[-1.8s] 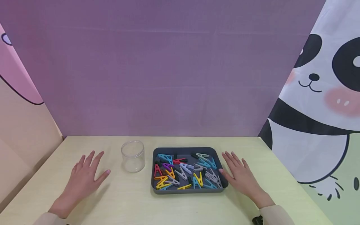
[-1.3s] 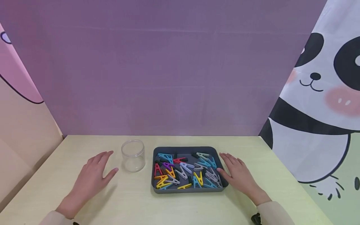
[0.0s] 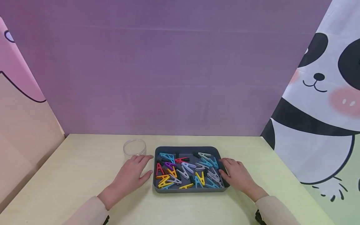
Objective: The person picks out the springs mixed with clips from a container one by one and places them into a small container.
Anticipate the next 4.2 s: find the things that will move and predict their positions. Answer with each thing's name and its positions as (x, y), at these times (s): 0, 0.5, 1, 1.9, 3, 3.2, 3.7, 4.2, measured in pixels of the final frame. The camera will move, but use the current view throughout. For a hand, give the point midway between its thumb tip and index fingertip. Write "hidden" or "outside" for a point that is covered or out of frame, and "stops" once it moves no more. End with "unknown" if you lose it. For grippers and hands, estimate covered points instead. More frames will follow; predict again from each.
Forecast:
left hand: (160, 162) (169, 169) (173, 167) (174, 170) stops

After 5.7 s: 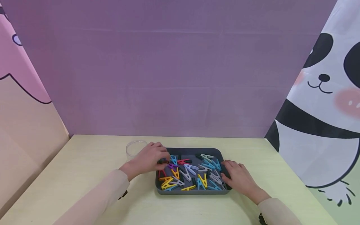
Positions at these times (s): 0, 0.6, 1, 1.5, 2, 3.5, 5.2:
small black spring: (163, 161) (151, 147) (143, 145) (141, 148) (141, 149) (142, 169) hidden
left hand: (175, 162) (161, 148) (153, 145) (150, 149) (150, 151) (160, 147) (174, 163)

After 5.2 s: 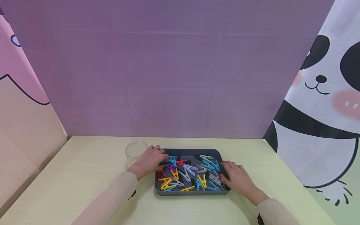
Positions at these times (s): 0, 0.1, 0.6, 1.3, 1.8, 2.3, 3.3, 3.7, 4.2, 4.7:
small black spring: hidden hidden hidden (164, 163) (165, 162) (165, 162) (166, 161) (166, 160) (164, 156) (162, 152)
left hand: (173, 163) (173, 163) (173, 163) (173, 163) (172, 164) (173, 164) (173, 164) (176, 162) (177, 157) (176, 153)

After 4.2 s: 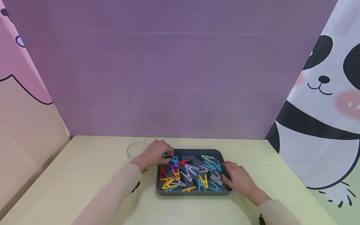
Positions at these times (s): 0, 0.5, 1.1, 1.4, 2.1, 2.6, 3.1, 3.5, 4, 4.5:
small black spring: (166, 156) (164, 152) (160, 149) (154, 146) (141, 148) (140, 149) (145, 166) (145, 166) (145, 166) hidden
left hand: (179, 157) (177, 153) (170, 149) (163, 147) (151, 147) (149, 149) (150, 149) (150, 148) (160, 149) (169, 156)

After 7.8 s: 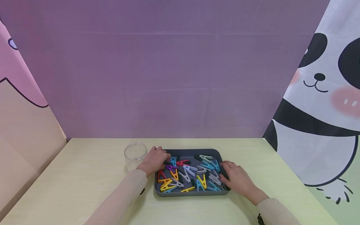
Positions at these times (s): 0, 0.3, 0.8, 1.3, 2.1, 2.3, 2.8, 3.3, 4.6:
small black spring: (168, 163) (167, 163) (167, 163) (168, 161) (167, 156) (165, 155) (158, 153) (146, 150) (136, 153)
left hand: (175, 163) (175, 163) (175, 162) (177, 160) (176, 156) (174, 155) (166, 153) (154, 150) (147, 151)

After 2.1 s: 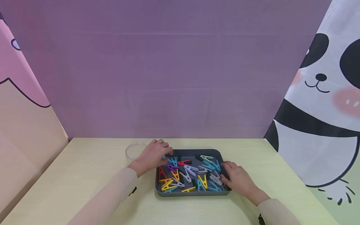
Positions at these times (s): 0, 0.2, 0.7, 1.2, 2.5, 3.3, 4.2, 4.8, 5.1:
small black spring: (168, 156) (166, 155) (159, 153) (147, 150) (138, 153) (142, 161) hidden hidden hidden
left hand: (177, 156) (176, 155) (167, 153) (155, 150) (149, 150) (150, 149) (167, 153) (179, 165) (184, 171)

